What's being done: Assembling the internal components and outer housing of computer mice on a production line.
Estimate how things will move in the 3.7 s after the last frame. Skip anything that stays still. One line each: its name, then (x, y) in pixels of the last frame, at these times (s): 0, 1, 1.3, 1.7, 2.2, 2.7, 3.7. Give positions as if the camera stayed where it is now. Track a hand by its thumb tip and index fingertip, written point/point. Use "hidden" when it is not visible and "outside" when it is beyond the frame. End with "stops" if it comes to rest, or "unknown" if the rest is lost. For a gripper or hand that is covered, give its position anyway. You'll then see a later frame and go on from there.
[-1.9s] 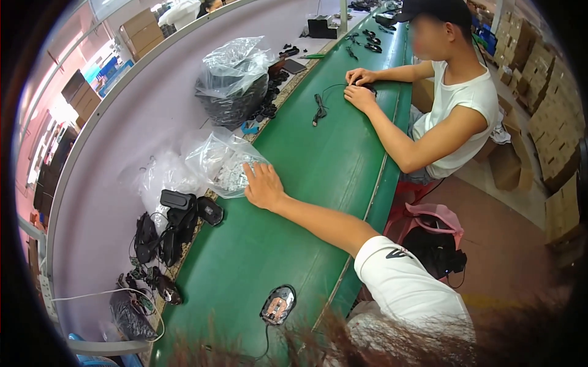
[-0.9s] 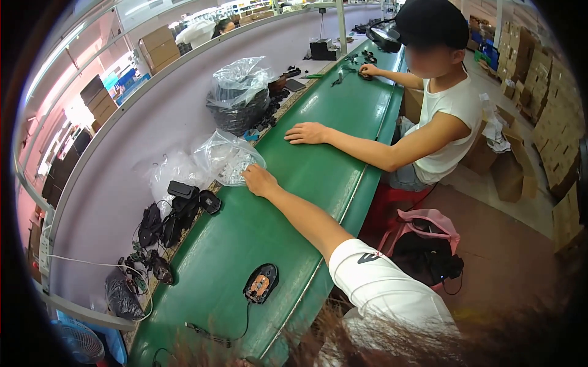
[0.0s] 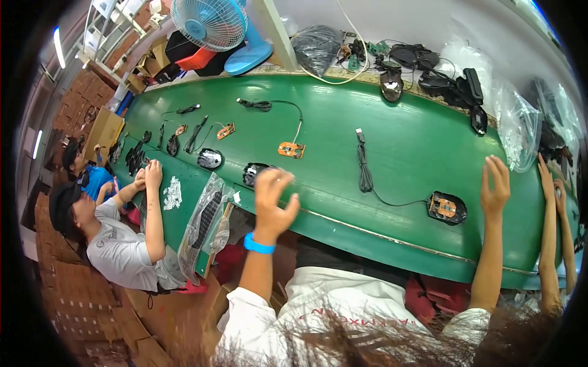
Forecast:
black mouse bottom shell: (257, 175) (320, 182) (319, 183) (320, 183) (324, 187) (347, 201) (352, 206)
small clear plastic lens: hidden hidden hidden hidden (481, 166) (392, 196) (367, 206)
left hand: (294, 195)/(290, 177) (315, 199)/(302, 171) (315, 198)/(302, 171) (317, 200)/(304, 172) (321, 200)/(310, 171) (341, 218)/(338, 186) (345, 223)/(344, 191)
right hand: (492, 166)/(493, 155) (479, 179)/(478, 168) (479, 178)/(477, 167) (480, 173)/(479, 162) (480, 166)/(481, 157) (395, 199)/(389, 183) (383, 209)/(378, 203)

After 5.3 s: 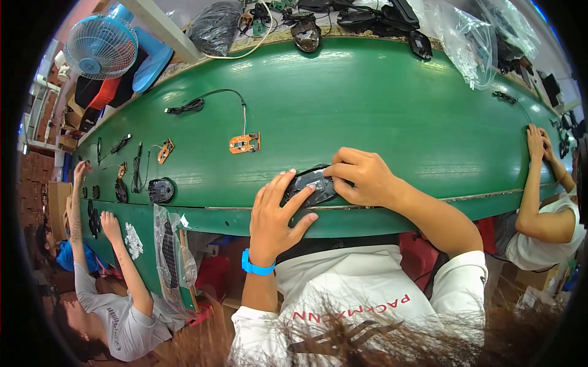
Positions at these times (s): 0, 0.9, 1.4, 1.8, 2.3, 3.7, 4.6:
black mouse bottom shell: (311, 186) (322, 190) (321, 200) stops
orange circuit board with USB cable: (244, 143) (250, 141) (265, 139) (287, 149) (311, 138) (360, 138) (360, 144)
left hand: (314, 214)/(311, 188) (233, 136)/(247, 123) (252, 156)/(250, 155) (278, 174)/(279, 168) (302, 208)/(289, 194) (311, 172)/(311, 167) (322, 159)/(319, 158)
right hand: (338, 176)/(329, 175) (340, 161)/(331, 158) (295, 169)/(300, 149) (288, 175)/(288, 146) (320, 157)/(314, 133) (367, 157)/(366, 136) (367, 162)/(368, 140)

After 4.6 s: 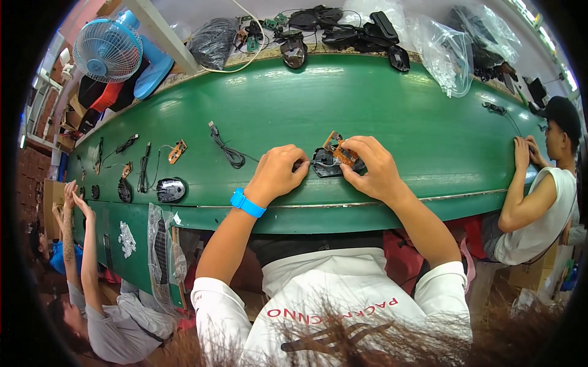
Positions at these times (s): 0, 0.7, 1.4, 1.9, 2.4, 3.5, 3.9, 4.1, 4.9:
black mouse bottom shell: (334, 164) (334, 164) (347, 162) (351, 159) (353, 161) (365, 162) stops
orange circuit board with USB cable: (340, 150) (345, 151) (344, 153) (345, 160) (348, 164) (359, 165) (360, 170) stops
left hand: (306, 163)/(304, 162) (309, 167)/(311, 155) (326, 185)/(336, 167) (329, 187)/(339, 171) (321, 189)/(338, 174) (336, 181)/(355, 169) (336, 182)/(356, 172) stops
right hand: (345, 164)/(345, 145) (349, 165)/(350, 147) (358, 167)/(350, 157) (361, 170)/(345, 163) (365, 177)/(348, 166) (385, 182)/(372, 170) (382, 187)/(372, 172) (384, 187)/(373, 172) (384, 184)/(376, 167)

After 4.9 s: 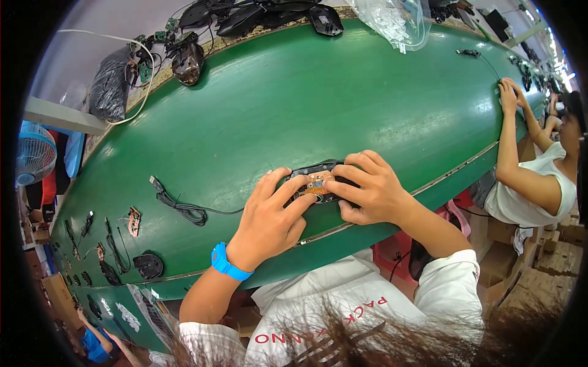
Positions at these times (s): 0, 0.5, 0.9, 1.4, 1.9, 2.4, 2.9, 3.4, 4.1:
black mouse bottom shell: (318, 183) (321, 180) (320, 177) (325, 154) (337, 145) stops
orange circuit board with USB cable: (318, 183) (322, 181) (320, 179) (319, 157) (331, 149) stops
left hand: (292, 212)/(312, 196) (296, 210)/(315, 195) (298, 209)/(317, 193) (299, 180)/(312, 167) (306, 183)/(316, 165) (336, 218)/(341, 212) (332, 219)/(341, 212) (331, 211)/(342, 204) (353, 212)/(356, 203)
right hand: (346, 196)/(331, 183) (352, 202)/(340, 190) (344, 209)/(334, 196) (357, 183)/(350, 168) (361, 165)/(357, 154) (396, 71)/(403, 49) (394, 51)/(394, 45) (393, 51)/(390, 37) (420, 58)/(419, 45)

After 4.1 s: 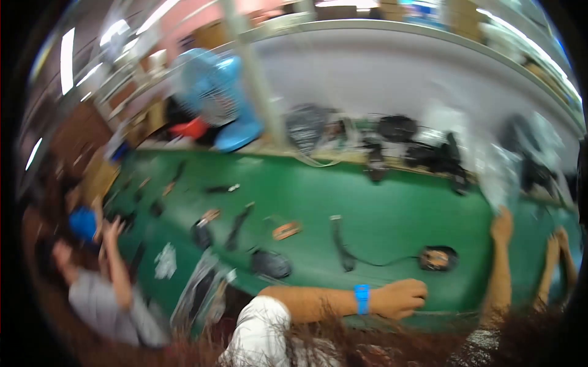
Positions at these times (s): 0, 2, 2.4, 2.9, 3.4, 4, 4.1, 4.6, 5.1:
black mouse bottom shell: (271, 264) (271, 264) (282, 262) (312, 262) (325, 263) (324, 267) stops
small clear plastic lens: hidden hidden hidden hidden (368, 247) (315, 268) stops
left hand: (409, 311)/(415, 305) (290, 325)/(286, 325) (280, 280)/(274, 256) (308, 280)/(294, 256) (315, 281)/(304, 257) (317, 284)/(308, 260) stops
right hand: (498, 216)/(500, 205) (506, 200)/(507, 193) (504, 205)/(504, 196) (509, 203)/(510, 196) (372, 246)/(368, 241) (324, 271)/(319, 268) (326, 272)/(320, 271) (332, 276)/(325, 274) (332, 279)/(327, 275)

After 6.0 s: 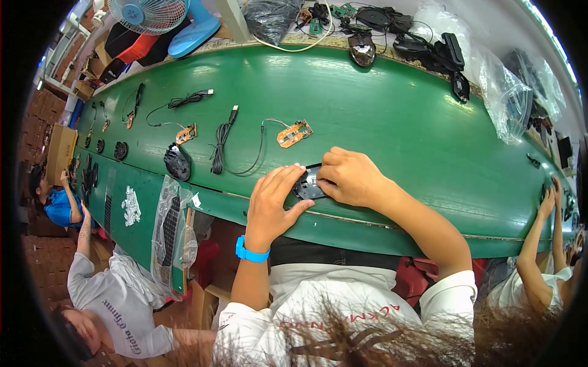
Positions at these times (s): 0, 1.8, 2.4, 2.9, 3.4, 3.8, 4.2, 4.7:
black mouse bottom shell: (313, 182) (329, 182) (333, 183) (336, 184) (343, 187) stops
orange circuit board with USB cable: (294, 134) (294, 134) (294, 134) (294, 134) (294, 134) (316, 134) (334, 128) (343, 128)
small clear plastic lens: (314, 181) (328, 183) (333, 185) (334, 186) (340, 185) (340, 185) hidden hidden
left hand: (311, 202)/(302, 168) (326, 213)/(324, 184) (328, 215)/(328, 187) (329, 216)/(329, 187) (289, 136)/(298, 120) (294, 137)/(295, 132) (308, 139)/(306, 136) (307, 151)/(313, 145)
right hand: (321, 184)/(324, 180) (342, 143)/(348, 144) (342, 143)/(348, 144) (342, 143)/(348, 145) (343, 140)/(349, 141) (334, 146)/(342, 135) (315, 155)/(331, 131) (331, 149)/(340, 128)

